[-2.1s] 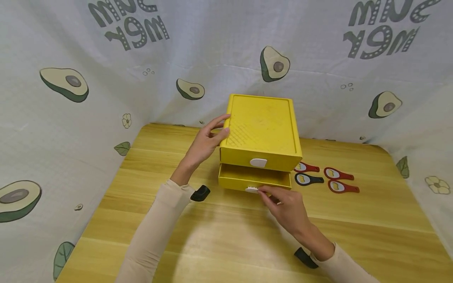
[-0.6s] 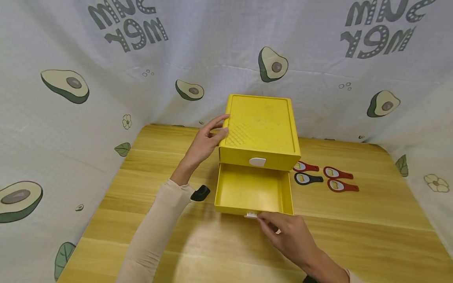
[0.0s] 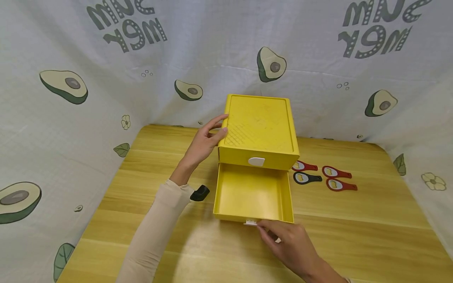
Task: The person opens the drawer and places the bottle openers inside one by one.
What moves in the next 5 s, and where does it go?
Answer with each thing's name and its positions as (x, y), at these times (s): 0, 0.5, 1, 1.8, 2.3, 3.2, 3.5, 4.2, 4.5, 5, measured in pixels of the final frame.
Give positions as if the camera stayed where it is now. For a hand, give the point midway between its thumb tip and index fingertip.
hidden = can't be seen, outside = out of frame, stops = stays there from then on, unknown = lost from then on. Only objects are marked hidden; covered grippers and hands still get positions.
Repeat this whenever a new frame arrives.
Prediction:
right hand: (267, 230) (266, 235) (275, 234) (302, 207) (313, 191) (340, 179) (341, 184) (339, 187) stops

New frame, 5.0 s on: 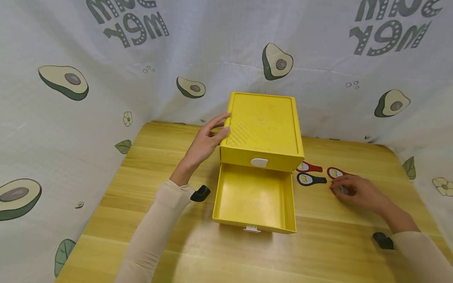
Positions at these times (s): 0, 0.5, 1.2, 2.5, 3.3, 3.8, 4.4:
red bottle opener: (345, 189) (344, 189) (342, 186) (313, 191) (265, 197) (243, 199) (234, 193)
right hand: (344, 194) (343, 193) (342, 188) (313, 193) (264, 201) (241, 202) (233, 196)

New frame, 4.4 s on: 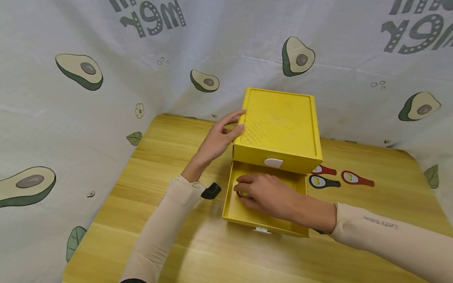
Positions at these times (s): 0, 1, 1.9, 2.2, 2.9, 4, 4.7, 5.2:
right hand: (246, 196) (274, 196) (311, 188) (322, 186) (335, 179) (326, 189) stops

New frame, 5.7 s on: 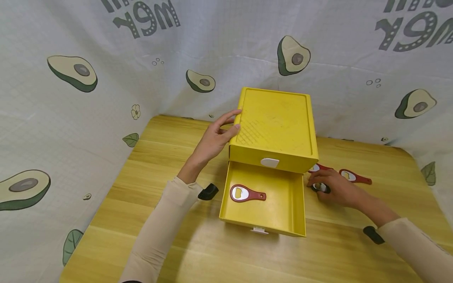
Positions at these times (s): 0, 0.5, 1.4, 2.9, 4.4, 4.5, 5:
black bottle opener: (321, 187) (325, 187) (328, 189) (283, 190) stops
right hand: (323, 191) (327, 190) (324, 191) (282, 197) (306, 229) (306, 236) (284, 250)

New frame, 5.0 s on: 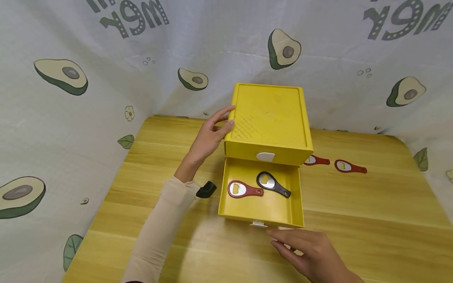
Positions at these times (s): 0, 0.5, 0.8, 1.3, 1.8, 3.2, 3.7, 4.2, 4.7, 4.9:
yellow plastic drawer with white handle: (261, 196) (261, 196) (261, 195) (261, 194) (260, 187) (260, 171) stops
right hand: (281, 242) (275, 236) (274, 234) (273, 229) (273, 213) (274, 175) (274, 174) (274, 174) (278, 180) (276, 183)

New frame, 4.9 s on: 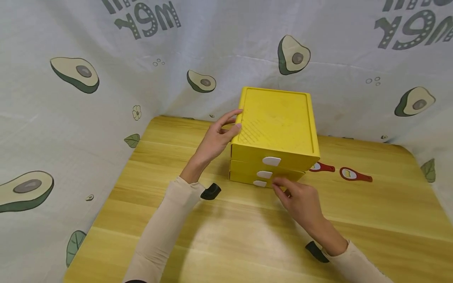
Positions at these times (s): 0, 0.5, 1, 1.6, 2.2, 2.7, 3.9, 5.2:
yellow plastic drawer with white handle: (261, 182) (261, 182) (261, 181) (261, 182) (261, 182) (261, 183) (261, 192) (259, 200)
right hand: (282, 187) (275, 187) (273, 186) (272, 186) (272, 185) (271, 188) (272, 207) (269, 229)

